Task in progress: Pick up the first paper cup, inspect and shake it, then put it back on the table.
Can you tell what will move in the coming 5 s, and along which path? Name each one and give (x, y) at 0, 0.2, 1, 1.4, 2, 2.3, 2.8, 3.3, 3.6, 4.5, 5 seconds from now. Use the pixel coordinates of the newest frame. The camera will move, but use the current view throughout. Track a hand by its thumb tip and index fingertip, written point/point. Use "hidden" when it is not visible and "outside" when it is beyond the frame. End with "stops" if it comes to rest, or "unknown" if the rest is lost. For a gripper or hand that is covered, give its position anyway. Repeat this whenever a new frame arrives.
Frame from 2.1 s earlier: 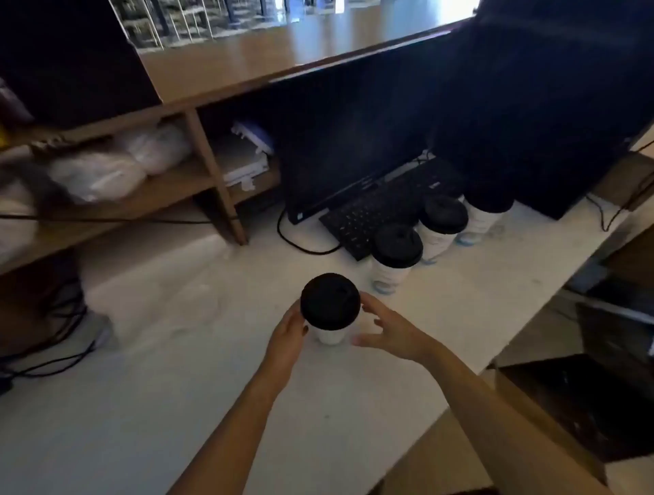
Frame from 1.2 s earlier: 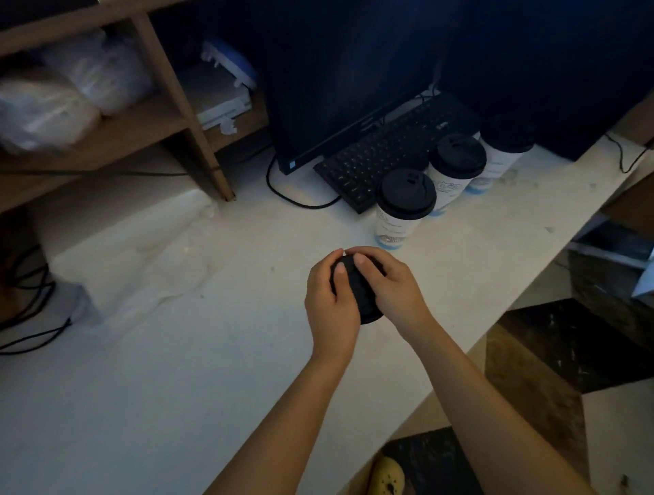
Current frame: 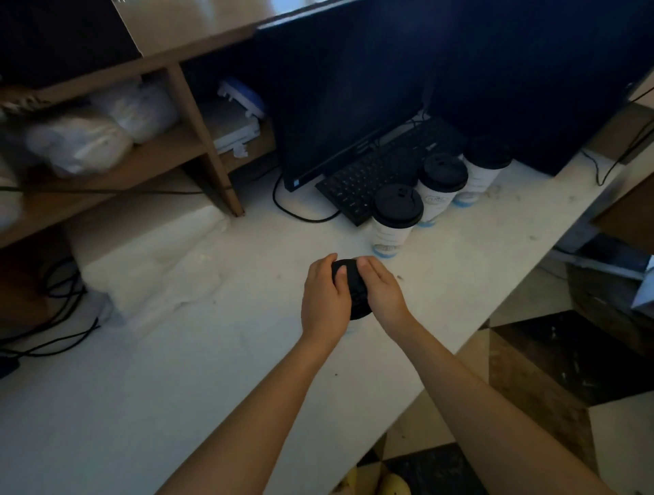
white paper cup with black lid: (352, 292) (356, 297) (356, 298) (350, 307) (364, 260) (420, 118) outside outside outside outside outside
left hand: (338, 264)/(331, 249) (348, 257)/(327, 240) (386, 296)/(376, 266) (374, 268)/(369, 245) (407, 205)/(397, 180) outside/(478, 12) outside outside outside outside outside
right hand: (358, 259)/(346, 271) (380, 284)/(368, 269) (328, 319)/(345, 281) (338, 332)/(344, 285) (356, 288)/(364, 241) (410, 179)/(426, 99) outside outside outside outside outside

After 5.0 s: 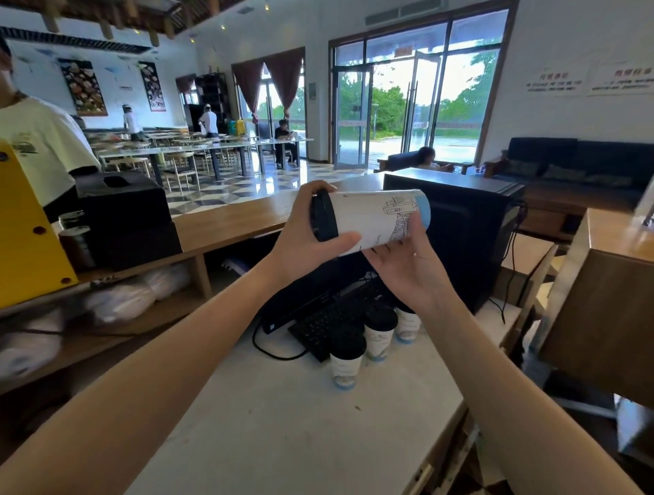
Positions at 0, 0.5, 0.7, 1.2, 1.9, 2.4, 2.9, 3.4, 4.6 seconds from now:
white paper cup with black lid: (370, 218) (354, 239) (353, 238) (355, 255) (356, 245) (369, 234) (389, 219) (335, 249) (241, 382)
left hand: (357, 233)/(335, 192) (357, 262)/(345, 228) (359, 257)/(343, 232) (362, 271)/(348, 255) (330, 238)/(362, 253) (376, 223)/(374, 228) (399, 228)/(388, 207) (341, 257)/(326, 233) (239, 401)/(227, 373)
right hand: (405, 214)/(378, 208) (353, 221)/(359, 212) (346, 224)/(357, 210) (340, 235)/(363, 224) (365, 239)/(380, 223) (384, 249)/(384, 238) (384, 242)/(391, 216) (333, 270)/(336, 245) (245, 408)/(247, 374)

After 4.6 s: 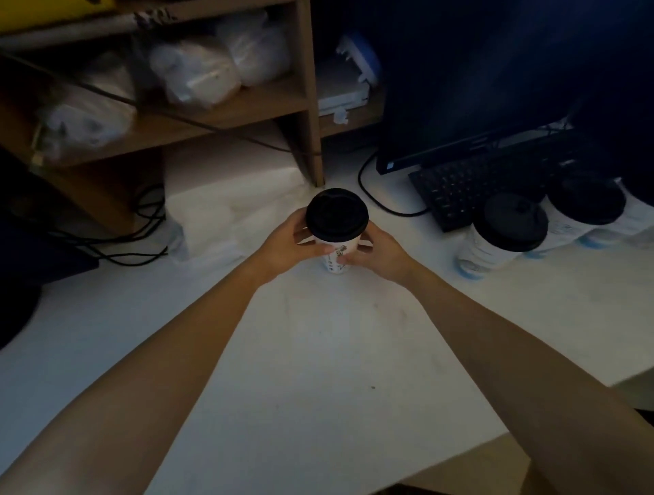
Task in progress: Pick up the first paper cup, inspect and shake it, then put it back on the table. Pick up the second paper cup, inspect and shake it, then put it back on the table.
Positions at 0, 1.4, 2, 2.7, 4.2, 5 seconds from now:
white paper cup with black lid: (337, 228) (355, 230) stops
white paper cup with black lid: (501, 236) (505, 240) (487, 271) (483, 269) (487, 271) (480, 277)
left hand: (331, 249)/(321, 210) (512, 193)/(480, 190) (477, 234)/(469, 221) (474, 230)/(453, 214) (528, 257)/(500, 233) (555, 273)/(541, 244)
right hand: (337, 259)/(345, 219) (562, 227)/(553, 232) (522, 250)/(511, 240) (502, 225)/(475, 230) (446, 305)/(458, 256) (441, 293)/(461, 256)

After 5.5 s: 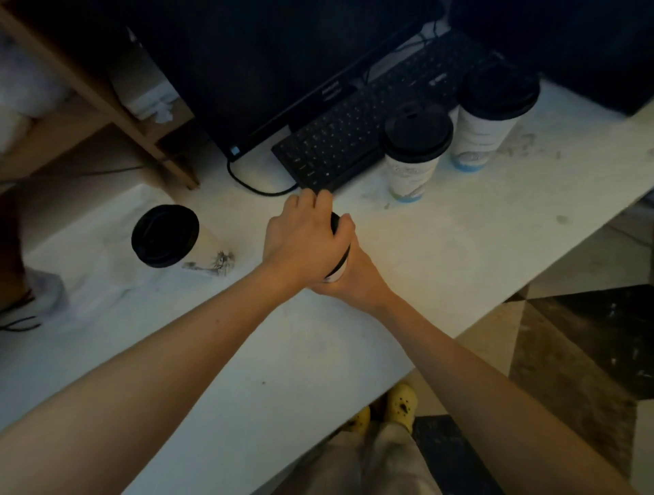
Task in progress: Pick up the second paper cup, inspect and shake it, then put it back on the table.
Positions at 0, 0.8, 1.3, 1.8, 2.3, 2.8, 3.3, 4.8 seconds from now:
white paper cup with black lid: (333, 252) (288, 88) outside outside outside outside outside outside
left hand: (341, 209)/(324, 207) (333, 11)/(287, 8) outside outside outside outside outside outside
right hand: (303, 281)/(323, 231) (274, 149)/(309, 44) outside outside outside outside outside outside

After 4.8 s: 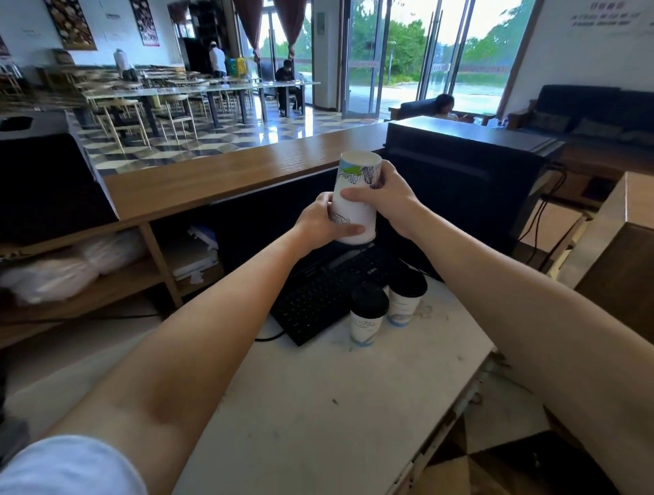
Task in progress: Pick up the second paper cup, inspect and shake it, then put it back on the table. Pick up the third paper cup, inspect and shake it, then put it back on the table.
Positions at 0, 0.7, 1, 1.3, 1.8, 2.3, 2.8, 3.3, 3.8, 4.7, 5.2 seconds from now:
white paper cup with black lid: (356, 200) (358, 204) (363, 218) (341, 213) (354, 195) (327, 183) (166, 338) (175, 440) (173, 438) (194, 420) (194, 420)
left hand: (362, 229)/(340, 198) (366, 226)/(343, 206) (336, 223)/(327, 236) (307, 209)/(348, 228) (365, 189)/(352, 173) (330, 196)/(315, 165) (171, 356)/(140, 317) (190, 464)/(158, 427) (188, 462)/(154, 425) (354, 315)/(337, 316) (356, 297)/(346, 295)
right hand: (341, 193)/(361, 169) (341, 177)/(367, 162) (352, 192)/(377, 180) (348, 202)/(370, 181) (359, 213)/(360, 193) (325, 209)/(328, 181) (176, 370)/(174, 325) (195, 469)/(195, 420) (196, 461)/(197, 412) (377, 342)/(389, 323) (369, 331)/(373, 309)

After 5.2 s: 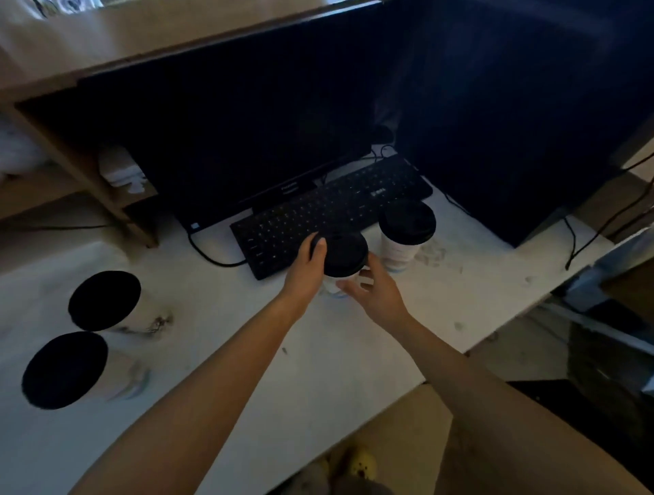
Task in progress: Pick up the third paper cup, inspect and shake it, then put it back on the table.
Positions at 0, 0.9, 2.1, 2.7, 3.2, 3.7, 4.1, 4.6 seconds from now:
white paper cup with black lid: (340, 260) (341, 270) (329, 285) (348, 297) (343, 298) (342, 294) (337, 300) (338, 298)
left hand: (322, 236)/(317, 229) (323, 242)/(329, 232) (312, 255)/(320, 249) (366, 275)/(361, 250) (363, 278)/(357, 259) (365, 303)/(354, 266) (352, 316)/(361, 284) (361, 267)/(357, 246)
right hand: (336, 280)/(353, 250) (355, 236)/(340, 240) (341, 252)/(329, 259) (319, 327)/(345, 282) (311, 319)/(337, 275) (312, 321)/(332, 278) (315, 315)/(327, 272) (311, 316)/(334, 277)

